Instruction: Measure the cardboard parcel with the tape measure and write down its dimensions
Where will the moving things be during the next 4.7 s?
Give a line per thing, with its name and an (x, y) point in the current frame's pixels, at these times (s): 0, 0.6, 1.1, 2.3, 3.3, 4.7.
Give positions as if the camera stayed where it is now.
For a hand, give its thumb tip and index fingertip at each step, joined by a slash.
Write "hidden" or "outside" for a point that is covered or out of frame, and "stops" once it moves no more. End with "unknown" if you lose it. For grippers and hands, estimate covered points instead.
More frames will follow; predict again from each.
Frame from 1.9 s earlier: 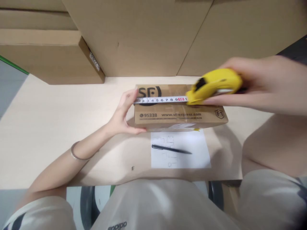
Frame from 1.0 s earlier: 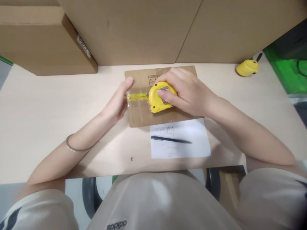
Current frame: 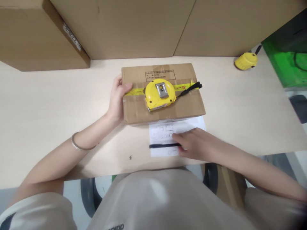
yellow tape measure with metal clip: (160, 94) (160, 94) (160, 94) (160, 94) (160, 94) (138, 83)
black pen: (169, 145) (186, 147) (186, 146) (187, 138) (168, 137) (169, 138)
left hand: (131, 85)/(130, 78) (128, 83)/(129, 80) (128, 83)/(130, 78) (128, 82)/(129, 77) (128, 83)/(130, 77) (119, 86)/(132, 80)
right hand: (183, 144)/(182, 145) (160, 145)/(163, 144) (163, 146)/(166, 148) (160, 140)/(166, 141) (168, 142)/(177, 138) (140, 94)/(128, 74)

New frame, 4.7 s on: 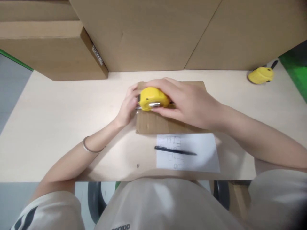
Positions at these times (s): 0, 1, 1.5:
yellow tape measure with metal clip: (153, 99) (148, 97) (202, 131)
left hand: (135, 99)/(146, 92) (128, 93)/(142, 89) (174, 142)/(181, 125)
right hand: (154, 109)/(144, 90) (152, 107)/(147, 91) (206, 136)/(194, 132)

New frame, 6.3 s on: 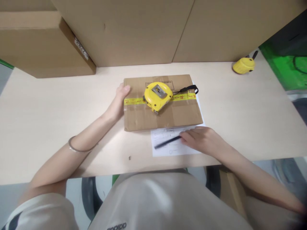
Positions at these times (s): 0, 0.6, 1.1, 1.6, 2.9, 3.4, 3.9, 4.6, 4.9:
yellow tape measure with metal clip: (158, 96) (158, 96) (158, 96) (158, 96) (158, 96) (158, 96) (158, 96) (158, 97) (135, 94)
black pen: (173, 140) (202, 147) (201, 149) (202, 154) (202, 155) (203, 154) (167, 142) (165, 136) (165, 136)
left hand: (128, 83)/(138, 85) (128, 82)/(140, 86) (128, 82)/(140, 85) (128, 82)/(138, 84) (128, 82)/(139, 84) (130, 82)/(139, 85) (127, 83)/(137, 84) (110, 79)/(133, 89) (115, 86)/(131, 85)
right hand: (186, 135)/(186, 141) (169, 140)/(173, 143) (170, 140)/(174, 146) (171, 139)/(176, 145) (172, 139)/(177, 144) (172, 139)/(177, 145) (191, 137)/(188, 142) (152, 107)/(147, 81) (134, 101)/(122, 84)

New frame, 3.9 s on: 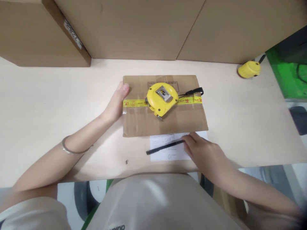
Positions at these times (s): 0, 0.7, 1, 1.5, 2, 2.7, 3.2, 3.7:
yellow tape measure with metal clip: (162, 98) (162, 101) (136, 95) (128, 98) (224, 89) (123, 105) (157, 77) (181, 58)
left hand: (128, 82)/(138, 82) (108, 76)/(134, 89) (113, 85)/(131, 84) (103, 79)/(131, 78) (128, 102)/(133, 90) (105, 70)/(130, 82) (170, 143)/(168, 138) (176, 149)/(188, 133)
right hand: (192, 143)/(189, 147) (156, 113)/(152, 83) (136, 104)/(122, 83) (124, 110)/(112, 87) (214, 100)/(216, 81) (131, 108)/(111, 104) unknown

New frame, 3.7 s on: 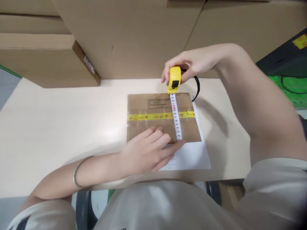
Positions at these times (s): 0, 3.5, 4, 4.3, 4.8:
small cardboard parcel with yellow tape: (163, 118) (172, 113) (157, 113) (158, 114) (157, 111)
yellow tape measure with metal clip: (175, 79) hidden hidden (162, 107) (160, 107)
left hand: (174, 156)/(183, 142) (140, 145)/(130, 104) (125, 95)/(130, 90) (131, 95)/(140, 99) (125, 93)/(142, 97)

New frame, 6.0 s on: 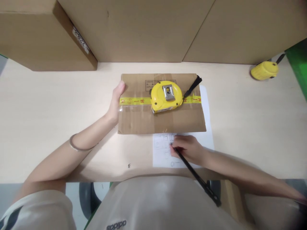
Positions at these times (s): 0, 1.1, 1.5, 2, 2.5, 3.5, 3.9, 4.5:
small cardboard parcel with yellow tape: (162, 103) (161, 104) (161, 104) (161, 105) (162, 105) (164, 107) (164, 107) (159, 110)
yellow tape measure with metal clip: (166, 96) (166, 96) (166, 96) (166, 96) (166, 96) (231, 93) (214, 89) (201, 145)
black pen: (196, 174) (193, 173) (198, 170) (170, 172) (161, 149) stops
left hand: (123, 79)/(140, 82) (121, 78)/(143, 83) (121, 79)/(143, 83) (123, 80)/(140, 81) (122, 86)/(132, 83) (126, 100)/(132, 87) (125, 100)/(132, 86) (172, 161)/(164, 144)
right hand: (171, 145)/(179, 153) (171, 146)/(178, 152) (170, 146)/(178, 152) (179, 146)/(177, 150) (194, 129)/(202, 120) (211, 107)/(212, 86) (196, 102)/(193, 85) (205, 140)/(194, 144)

